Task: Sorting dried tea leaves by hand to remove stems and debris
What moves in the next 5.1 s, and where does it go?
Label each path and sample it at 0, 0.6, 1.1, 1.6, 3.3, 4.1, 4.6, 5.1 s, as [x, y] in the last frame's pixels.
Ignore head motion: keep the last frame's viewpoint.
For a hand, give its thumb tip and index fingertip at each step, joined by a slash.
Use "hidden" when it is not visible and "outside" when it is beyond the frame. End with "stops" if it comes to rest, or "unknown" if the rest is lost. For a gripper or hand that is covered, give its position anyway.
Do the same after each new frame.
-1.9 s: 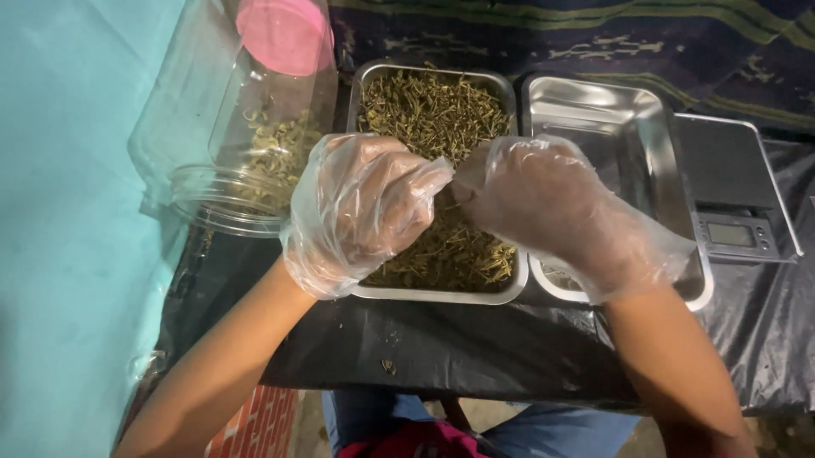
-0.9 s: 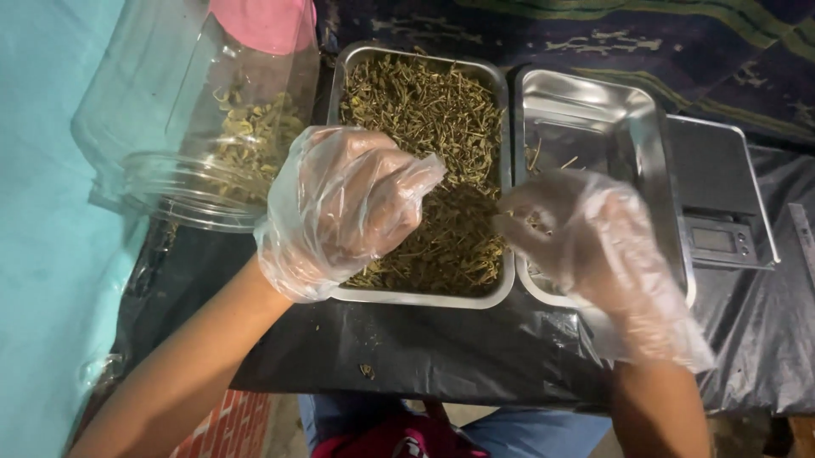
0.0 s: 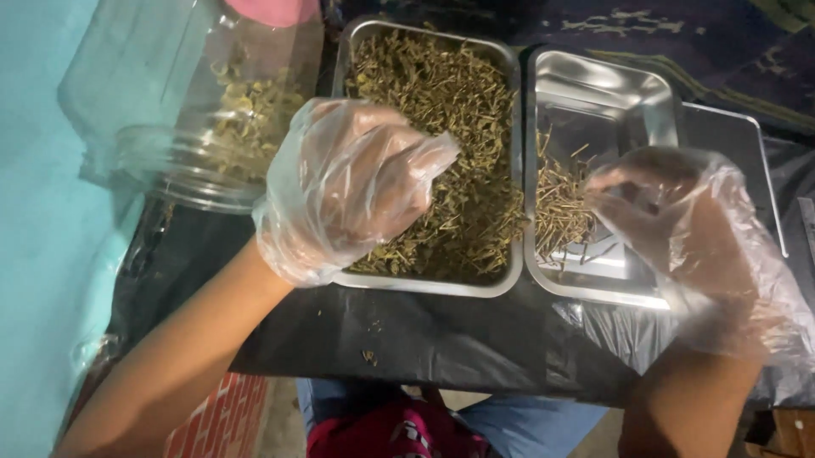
left hand: [416, 153]/[420, 170] [423, 157]/[450, 160] [447, 155]/[419, 193] [440, 162]/[423, 192] [409, 175]/[413, 185] [416, 159]/[422, 166] [416, 168]/[421, 168] [407, 160]/[408, 167]
right hand: [588, 185]/[584, 195] [464, 168]/[477, 135] [477, 166]/[531, 161] [468, 190]/[475, 187] [490, 182]/[491, 178] [588, 199]/[580, 187] [478, 166]/[476, 158] [523, 163]/[524, 165]

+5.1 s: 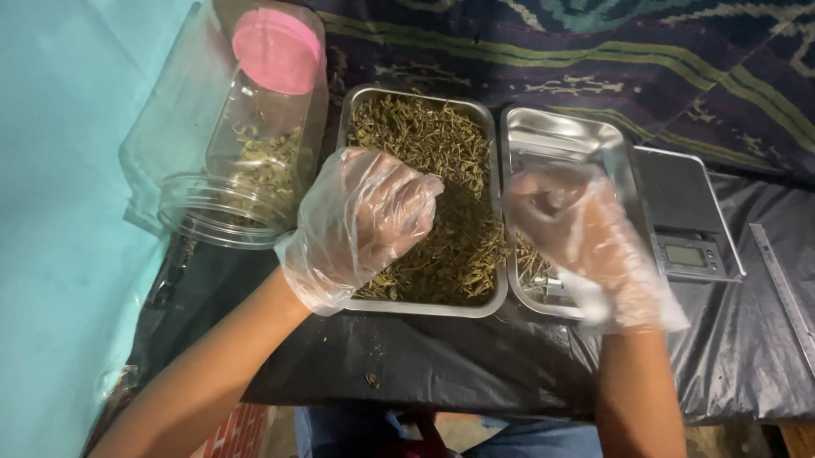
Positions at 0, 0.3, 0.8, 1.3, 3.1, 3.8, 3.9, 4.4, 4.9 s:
left hand: [403, 199]/[405, 204] [417, 196]/[428, 187] [406, 175]/[428, 171] [429, 189]/[413, 164] [406, 191]/[424, 190] [418, 199]/[432, 189] [417, 199]/[431, 189] [421, 204]/[433, 190] [422, 207]/[432, 189]
right hand: [499, 196]/[501, 198] [539, 200]/[549, 197] [428, 242]/[435, 234] [393, 254]/[378, 256] [511, 234]/[504, 219] [492, 230]/[489, 235] [487, 241]/[486, 249] [480, 261]/[486, 260] [474, 279]/[474, 280]

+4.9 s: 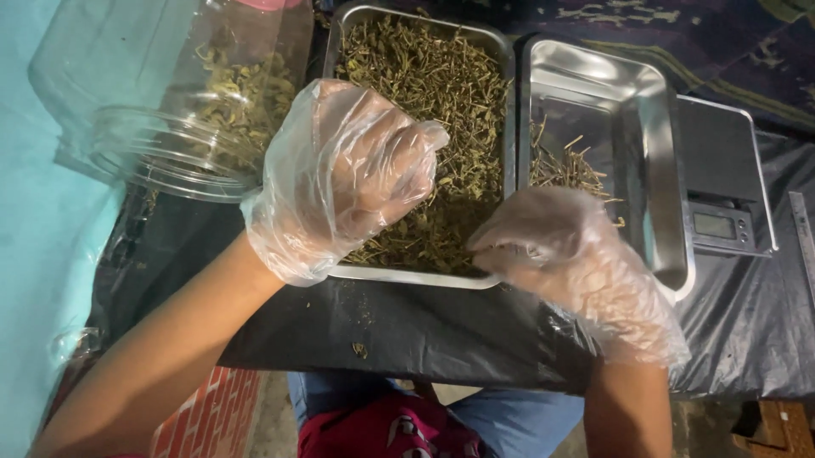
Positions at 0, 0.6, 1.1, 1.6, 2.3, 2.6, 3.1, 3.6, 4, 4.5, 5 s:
small yellow-green dried tea leaf: hidden hidden hidden [482, 206] [350, 204] [183, 190] hidden hidden hidden hidden hidden
left hand: [420, 163]/[433, 141] [426, 167]/[436, 140] [431, 164]/[437, 131] [453, 188]/[459, 200] [335, 230]/[338, 182] [187, 201]/[171, 204] [242, 225]/[236, 283] [465, 151]/[467, 125] [442, 182]/[442, 160] [431, 171]/[418, 168] [209, 348]/[252, 238]
right hand: [477, 251]/[477, 252] [451, 268]/[458, 258] [531, 298]/[451, 254] [515, 213]/[497, 212] [435, 324]/[444, 317] [429, 339]/[432, 337] [423, 336]/[428, 338] [462, 248]/[471, 244] [415, 252]/[410, 234] [466, 200]/[467, 191] [476, 181]/[488, 170]

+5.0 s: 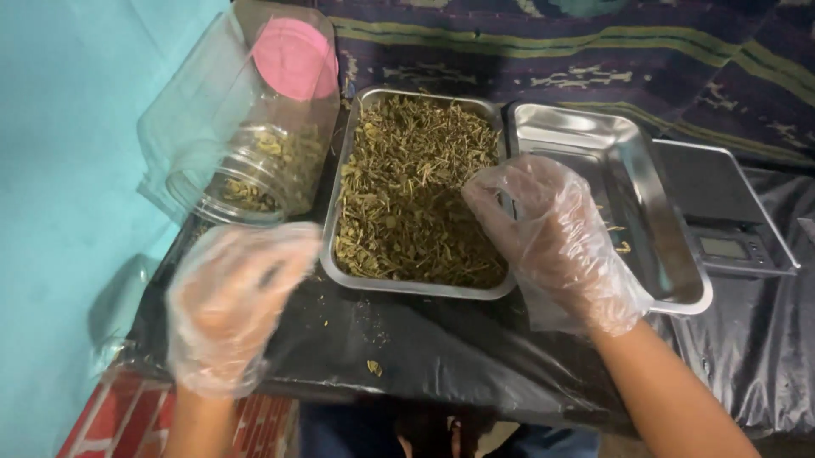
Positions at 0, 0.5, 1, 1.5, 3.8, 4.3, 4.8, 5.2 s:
left hand: [232, 302]/[276, 229] [240, 209]/[256, 202] [421, 132]/[433, 119] [431, 184]/[416, 196] [422, 188]/[420, 183] [434, 201]/[432, 198] [424, 197]/[438, 181] [431, 208]/[440, 186]
right hand: [467, 190]/[477, 182] [506, 206]/[460, 187] [491, 228]/[470, 187] [449, 220]/[453, 204] [490, 229]/[478, 210] [554, 242]/[498, 189] [529, 171]/[535, 171] [488, 234]/[488, 222]

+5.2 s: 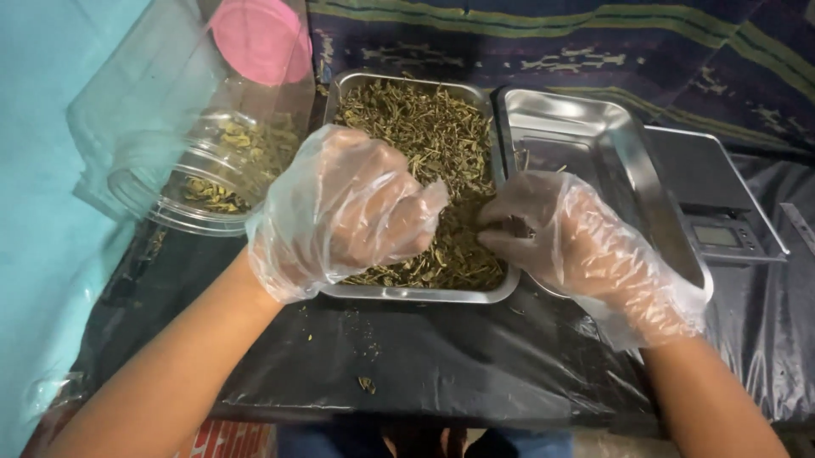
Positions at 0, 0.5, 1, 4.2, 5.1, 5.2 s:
small dried tea leaf piece: hidden hidden hidden [471, 230] [472, 215] [471, 210]
left hand: [425, 210]/[435, 186] [446, 211]/[454, 185] [434, 207]/[447, 187] [444, 197]/[458, 211] [467, 213]/[463, 218] [466, 213]/[463, 212]
right hand: [483, 235]/[482, 221] [496, 204]/[498, 209] [498, 189]/[497, 180] [472, 220]/[473, 244] [478, 211]/[475, 229] [476, 210]/[476, 219]

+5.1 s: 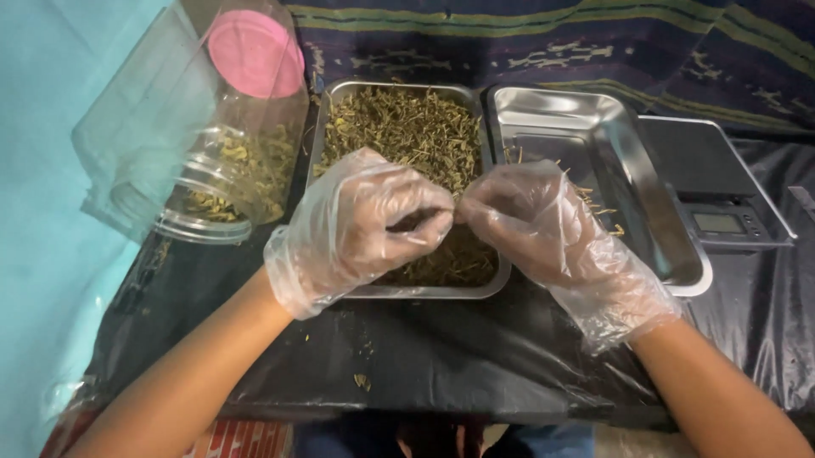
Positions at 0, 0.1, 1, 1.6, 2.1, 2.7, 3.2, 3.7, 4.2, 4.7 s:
small dried tea leaf piece: [456, 211] [455, 206] [253, 241] hidden hidden hidden hidden hidden hidden hidden
small dark dried tea leaf: hidden hidden hidden hidden hidden hidden hidden hidden [466, 233] [223, 224]
left hand: [448, 209]/[446, 214] [449, 208]/[446, 208] [249, 258]/[241, 268] [210, 235]/[196, 311] [442, 174]/[399, 203] [457, 186]/[488, 172] [457, 198]/[480, 188] [447, 212]/[462, 210] [447, 204]/[447, 233] [224, 220]/[209, 227]
right hand: [462, 207]/[463, 225] [460, 206]/[463, 215] [459, 218]/[463, 188] [451, 220]/[453, 199] [449, 255]/[453, 246] [473, 228]/[468, 219] [468, 236]/[479, 226] [478, 230]/[482, 243] [472, 242]/[474, 240] [492, 230]/[489, 227]

